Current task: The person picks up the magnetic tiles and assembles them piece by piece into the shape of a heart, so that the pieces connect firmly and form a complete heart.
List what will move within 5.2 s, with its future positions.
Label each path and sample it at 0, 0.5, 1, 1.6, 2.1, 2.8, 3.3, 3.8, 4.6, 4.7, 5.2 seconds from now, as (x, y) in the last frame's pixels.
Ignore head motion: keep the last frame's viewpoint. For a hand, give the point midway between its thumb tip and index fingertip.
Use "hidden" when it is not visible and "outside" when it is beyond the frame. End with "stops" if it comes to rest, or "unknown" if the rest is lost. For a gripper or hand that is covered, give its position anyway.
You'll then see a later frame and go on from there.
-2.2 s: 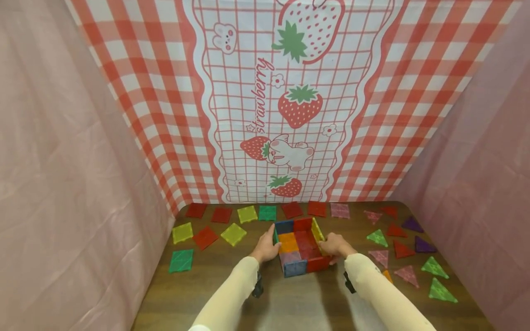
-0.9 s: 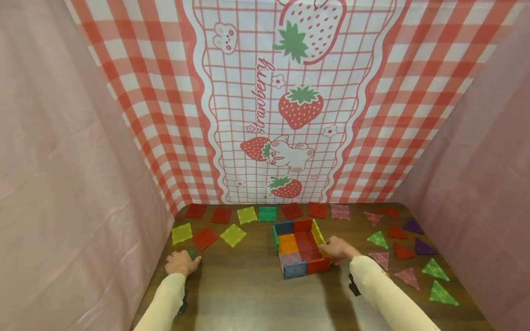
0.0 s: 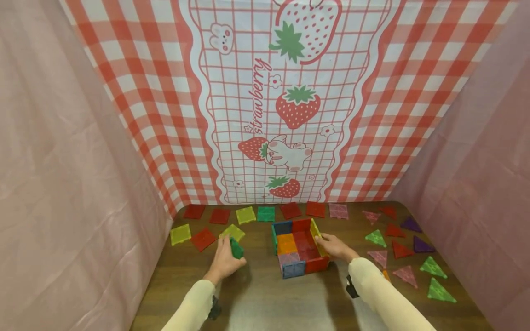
green square tile: (237, 248) (273, 256) (280, 260) stops
yellow square tile: (181, 234) (181, 234) (181, 234) (181, 234) (183, 232) (180, 239) (184, 253) (223, 244) (289, 229) stops
left hand: (243, 245) (280, 256) (285, 254) (266, 251) (190, 242) (194, 257) (194, 257) unknown

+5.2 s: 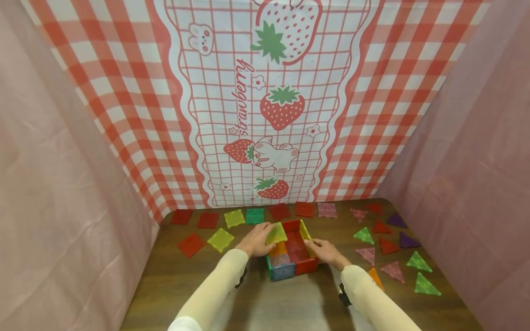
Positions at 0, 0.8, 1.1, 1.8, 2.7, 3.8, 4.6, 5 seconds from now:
red square tile: (191, 245) (194, 244) (195, 243) (195, 257) (292, 212) (298, 230) (296, 229) (294, 230)
left hand: (280, 233) (210, 226) (202, 248) (198, 258) (295, 210) (303, 230) (300, 234) (265, 218)

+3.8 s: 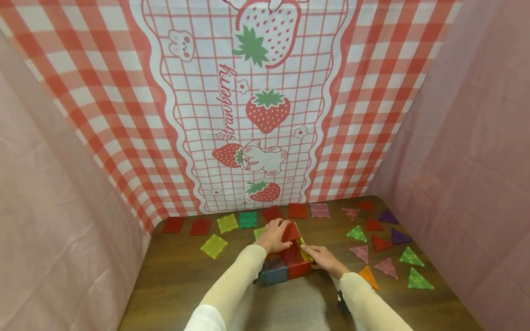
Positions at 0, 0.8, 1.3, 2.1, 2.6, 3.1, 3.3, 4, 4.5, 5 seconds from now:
yellow square tile: (214, 246) (214, 246) (214, 246) (215, 251) (231, 255) (260, 247) (265, 250) (269, 257) (269, 256) (265, 253)
left hand: (295, 231) (292, 236) (257, 222) (220, 259) (236, 255) (264, 248) (269, 250) (275, 257) (274, 259) (218, 224)

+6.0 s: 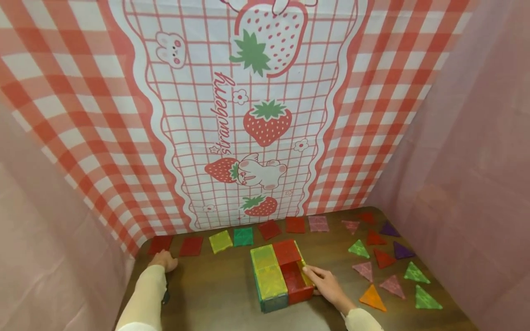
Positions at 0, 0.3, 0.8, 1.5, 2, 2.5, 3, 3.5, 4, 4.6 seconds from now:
multicolored magnetic tile box: (282, 276) (282, 276) (278, 272) (273, 269) (275, 277) (277, 282) (277, 285) (273, 268) (268, 269) (202, 300)
yellow square tile: (264, 257) (264, 257) (264, 257) (264, 257) (264, 257) (264, 257) (264, 257) (260, 253) (256, 254) (187, 283)
red square tile: (287, 252) (287, 252) (287, 252) (287, 252) (287, 252) (287, 252) (287, 252) (283, 250) (278, 251) (214, 276)
yellow square tile: (271, 281) (271, 281) (271, 281) (271, 281) (271, 281) (268, 279) (266, 276) (263, 274) (262, 276) (191, 310)
red square tile: (161, 244) (158, 251) (157, 272) (190, 279) (283, 254) (294, 266) (293, 270) (287, 269) (280, 272) (216, 300)
left hand: (178, 257) (173, 265) (171, 276) (201, 272) (290, 251) (303, 262) (300, 265) (256, 247) (250, 253) (183, 283)
right hand: (309, 266) (308, 266) (305, 261) (303, 259) (306, 259) (305, 261) (304, 260) (304, 253) (294, 258) (234, 283)

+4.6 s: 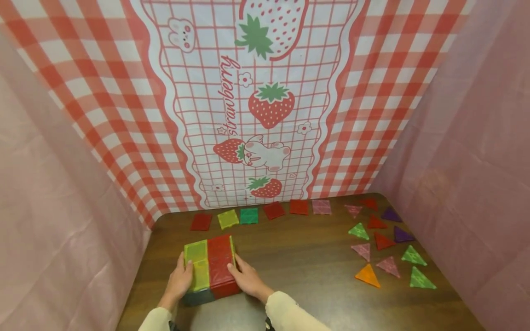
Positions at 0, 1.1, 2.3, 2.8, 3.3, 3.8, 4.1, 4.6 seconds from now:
multicolored magnetic tile box: (210, 269) (175, 281) stops
yellow square tile: (195, 251) (161, 262) stops
red square tile: (219, 246) (184, 258) stops
yellow square tile: (199, 275) (164, 288) (155, 290) stops
red square tile: (221, 269) (183, 284) stops
pink triangle tile: (363, 250) hidden (270, 260) (265, 259) stops
light green triangle tile: (359, 231) (359, 231) (359, 231) (361, 228) (345, 232) (311, 240) (295, 246) (279, 252)
left hand: (193, 254) (157, 266) (272, 266) stops
right hand: (238, 256) (346, 249) (285, 262) (350, 231) (347, 239) (314, 247) (300, 254) (285, 261)

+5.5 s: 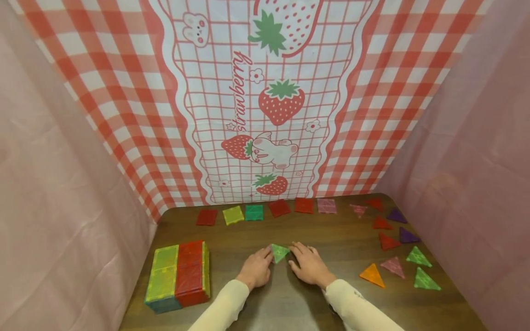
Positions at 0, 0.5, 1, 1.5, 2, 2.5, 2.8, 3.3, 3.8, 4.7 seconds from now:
pink triangle tile: (270, 257) (270, 258) (271, 258) (272, 258) hidden hidden hidden (270, 261) (269, 260) (273, 245)
light green triangle tile: (279, 252) (277, 253) (278, 253) (278, 254) (278, 254) (277, 255) (277, 253) (277, 254) (276, 254) (281, 241)
red triangle tile: (388, 242) (388, 242) (385, 238) (371, 239) (323, 247) (291, 254) (287, 257) (287, 257) (286, 257) (292, 243)
left hand: (276, 261) (276, 264) (280, 261) (280, 262) (280, 263) (279, 263) (280, 261) (277, 258) (271, 260) (274, 242)
right hand: (294, 253) (363, 238) (383, 247) (372, 248) (327, 251) (297, 259) (292, 255) (293, 255) (294, 255) (297, 240)

